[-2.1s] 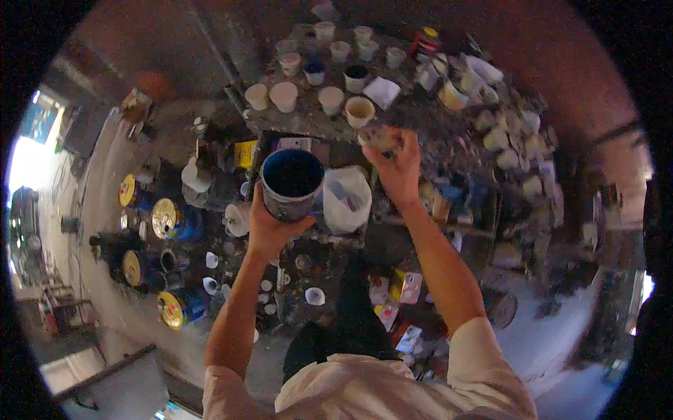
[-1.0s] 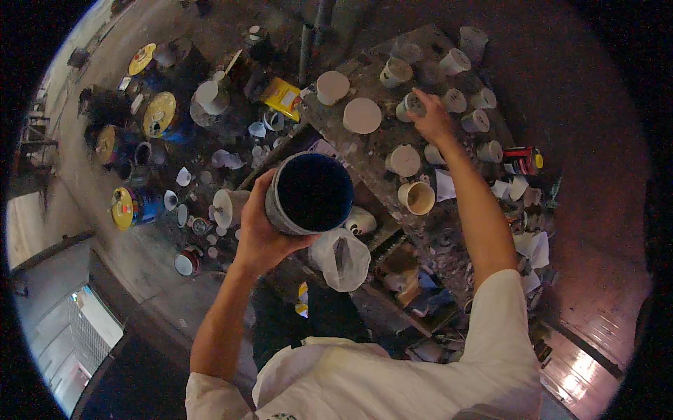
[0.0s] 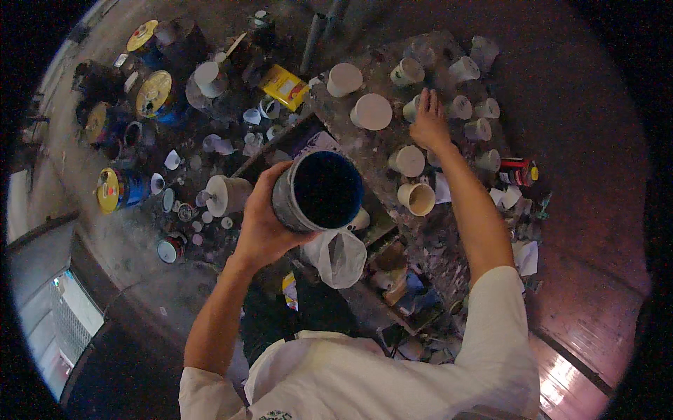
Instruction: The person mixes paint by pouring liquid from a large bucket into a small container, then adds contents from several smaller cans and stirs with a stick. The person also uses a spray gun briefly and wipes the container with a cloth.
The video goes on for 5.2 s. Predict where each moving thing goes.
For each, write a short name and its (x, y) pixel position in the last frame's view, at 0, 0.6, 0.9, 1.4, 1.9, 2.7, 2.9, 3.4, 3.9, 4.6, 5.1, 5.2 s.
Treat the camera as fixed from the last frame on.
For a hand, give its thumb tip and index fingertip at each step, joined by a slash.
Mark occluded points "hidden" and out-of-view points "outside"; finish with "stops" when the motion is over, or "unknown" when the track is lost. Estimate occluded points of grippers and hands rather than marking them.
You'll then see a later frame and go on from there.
spray gun with gray paint cup: (318, 192) (322, 203) (291, 208) (81, 233) (40, 326) (41, 291) (79, 257) (108, 242) (111, 223) (105, 228) stops
dark spray gun cup lid: (437, 241) (437, 241) (439, 235) (440, 227) (440, 284) (145, 252) (160, 246) (171, 244) (166, 248) stops
small red spout cap: (108, 201) (108, 201) (108, 201) (108, 201) (108, 201) (108, 201) (108, 201) (108, 201) (108, 201) (114, 189) stops
black air hose: hidden hidden hidden (169, 322) (116, 354) (74, 308) (97, 269) (128, 240) (125, 242) stops
left hand: (318, 231)/(293, 167) (323, 242)/(299, 175) (306, 253)/(277, 188) (126, 254)/(93, 230) (53, 327)/(38, 324) (40, 296)/(31, 296) (78, 259)/(67, 252) (115, 251)/(106, 241) (117, 235)/(108, 222) (112, 237)/(101, 228) stops
right hand: (411, 122)/(426, 88) (402, 115)/(421, 84) (460, 165)/(488, 153) (429, 228)/(456, 218) (436, 256)/(479, 253) (148, 253)/(166, 230) (159, 251)/(175, 236) (174, 252)/(179, 236) (120, 195)/(122, 185) (123, 180)/(127, 175) stops

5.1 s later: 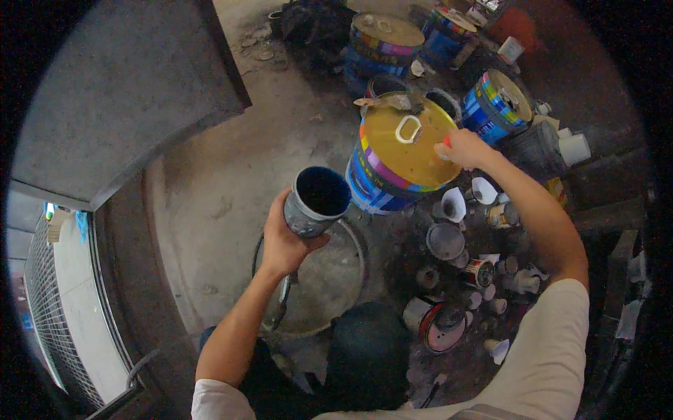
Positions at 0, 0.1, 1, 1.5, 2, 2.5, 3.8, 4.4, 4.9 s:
spray gun with gray paint cup: (316, 202) (314, 202) (323, 205) (298, 215) (266, 218) (279, 234) (276, 247) stops
large blue bucket with yellow top: (401, 154) (401, 154) (403, 154) (401, 166) (413, 158) (390, 171) (336, 214) (346, 205) (341, 209)
wooden-handled paintbrush: (391, 102) (391, 102) (400, 122) (419, 149) (454, 132) (397, 181) (295, 254) stops
black air hose: (364, 257) (366, 259) (368, 258) (361, 258) (355, 271) (347, 284) (221, 288) stops
left hand: (325, 238)/(296, 192) (323, 238)/(295, 192) (332, 240)/(303, 197) (312, 247)/(279, 207) (262, 260)/(242, 208) (275, 269)/(266, 225) (273, 272)/(259, 242) stops
right hand: (449, 158)/(448, 148) (448, 154)/(447, 146) (394, 136)/(395, 129) (410, 158)/(414, 156) (435, 116)/(439, 117) (374, 134)/(378, 148) (274, 215)/(282, 233) stops

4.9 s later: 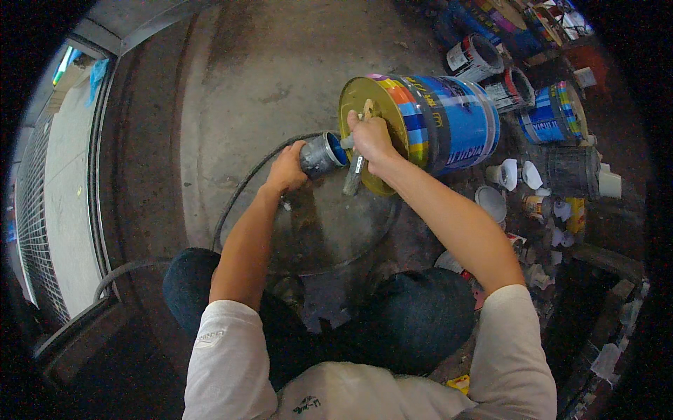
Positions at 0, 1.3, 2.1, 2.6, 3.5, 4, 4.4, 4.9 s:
spray gun with gray paint cup: (322, 154) (374, 97) (396, 95) (421, 130) (459, 283) (460, 295) (461, 304) (454, 301)
dark spray gun cup lid: (473, 284) (473, 284) (473, 284) (473, 284) (488, 295) (483, 297) (484, 308) (477, 299)
large blue bucket with yellow top: (419, 128) (487, 108) (477, 153) stops
small red spout cap: hidden (516, 107) (523, 129) stops
wooden-handled paintbrush: (357, 160) (526, 123) (531, 88) (530, 136) stops
black air hose: (238, 189) (246, 153) (254, 134) (283, 145) (287, 210) (266, 207) (260, 214) (260, 213)
left hand: (307, 179)/(305, 144) (357, 143)/(347, 80) (385, 143)/(371, 80) (413, 184)/(404, 115) (432, 307)/(459, 258) (431, 315)/(463, 269) (438, 329)/(472, 279) (437, 327)/(460, 270)
right hand: (346, 110)/(348, 131) (513, 88)/(510, 91) (522, 83)/(528, 87) (525, 212)/(534, 197) (467, 329)/(511, 279) (472, 320)/(494, 302) (459, 339)/(513, 282) (465, 315)/(501, 284)

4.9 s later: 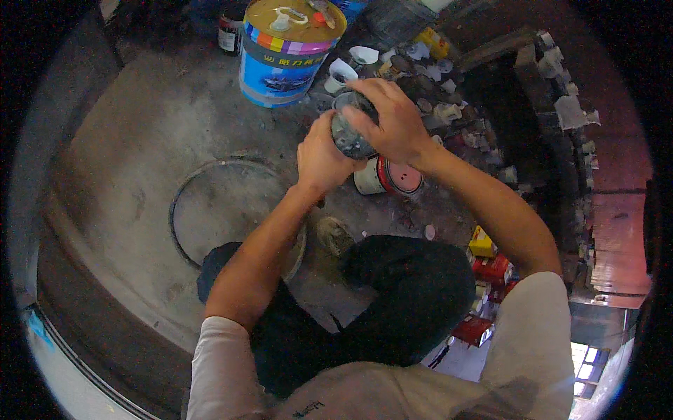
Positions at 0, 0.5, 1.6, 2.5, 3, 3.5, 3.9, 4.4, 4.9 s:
spray gun with gray paint cup: (351, 133) (352, 133) (438, 148) (512, 314) (501, 350) (512, 353) (528, 367) (488, 365) (515, 361)
dark spray gun cup lid: (359, 112) (368, 118) (449, 141) (521, 310) (511, 352) (522, 353) (537, 372) (494, 370) (524, 362)
black air hose: (177, 194) (177, 188) (265, 166) (447, 324) (445, 337) (452, 348) (466, 349) (421, 348) (456, 351)
left hand: (362, 161)/(333, 112) (353, 165)/(338, 115) (432, 168)/(424, 123) (494, 322)/(497, 316) (483, 350)/(486, 345) (493, 355)/(496, 350) (506, 369)/(509, 361) (497, 356)/(495, 348) (502, 360)/(499, 351)
right hand: (346, 116)/(351, 82) (380, 149)/(359, 92) (449, 155)/(468, 139) (486, 315)/(485, 307) (482, 333)/(479, 338) (491, 342)/(486, 346) (500, 349)/(496, 351) (472, 350)/(469, 349) (496, 347)/(490, 350)

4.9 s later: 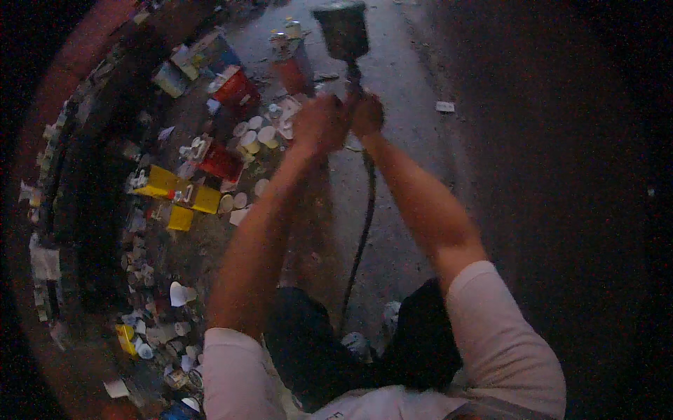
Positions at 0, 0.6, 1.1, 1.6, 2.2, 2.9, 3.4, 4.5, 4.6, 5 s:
spray gun with gray paint cup: (345, 36) (297, 23) (381, 5) (370, 0) outside outside outside outside outside (355, 8)
dark spray gun cup lid: (340, 8) outside outside outside outside outside outside outside outside outside
black air hose: (364, 236) (352, 246) hidden hidden hidden hidden hidden (320, 253) (320, 245) (326, 241)
left hand: (349, 103)/(334, 113) (324, 112)/(313, 103) (381, 101)/(363, 105) (346, 94)/(341, 102) (332, 102)/(327, 107) (334, 99)/(327, 103) (331, 91)/(322, 95) (325, 113)/(319, 109) (258, 144)/(250, 129) (178, 324)/(155, 280)
right hand: (338, 96)/(350, 98) (298, 95)/(326, 76) (379, 78)/(360, 73) (342, 79)/(341, 80) (324, 76)/(338, 84) (325, 73)/(332, 72) (338, 68)/(339, 76) (338, 74)/(327, 88) (325, 74)/(319, 86) (300, 91)/(321, 82)

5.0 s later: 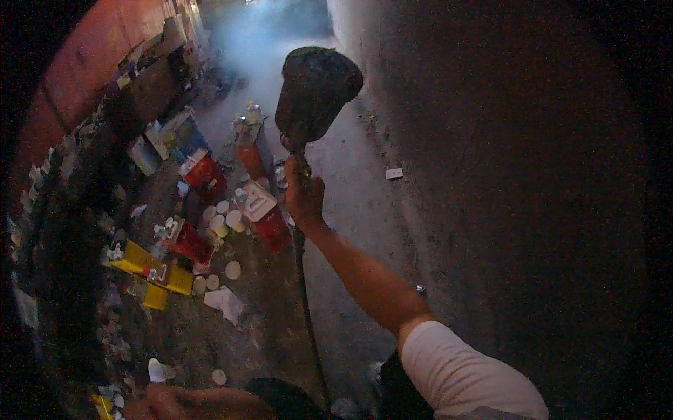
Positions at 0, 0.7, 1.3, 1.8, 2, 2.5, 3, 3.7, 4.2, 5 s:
spray gun with gray paint cup: (312, 102) (322, 101) (278, 115) (299, 109) (303, 105) (308, 108) (308, 108) (297, 116) (317, 116) (315, 109)
dark spray gun cup lid: (324, 69) (334, 67) (276, 76) (311, 68) (316, 65) (324, 69) (325, 68) (309, 76) (338, 76) (337, 66)
black air hose: (306, 310) (312, 321) (310, 347) hidden hidden hidden hidden hidden hidden hidden
left hand: (202, 342)/(181, 308) (198, 415)/(157, 372) (300, 222)/(292, 231) (323, 229)/(313, 237) (319, 227)/(310, 237) (323, 223)/(311, 232) (320, 229)/(311, 233) (323, 221)/(315, 234) (338, 225)/(319, 229) (335, 224)/(322, 221)
right hand: (272, 179)/(287, 171) (282, 183)/(290, 170) (295, 196)/(279, 191) (312, 208)/(302, 194) (311, 203)/(301, 189) (308, 195)/(300, 180) unknown

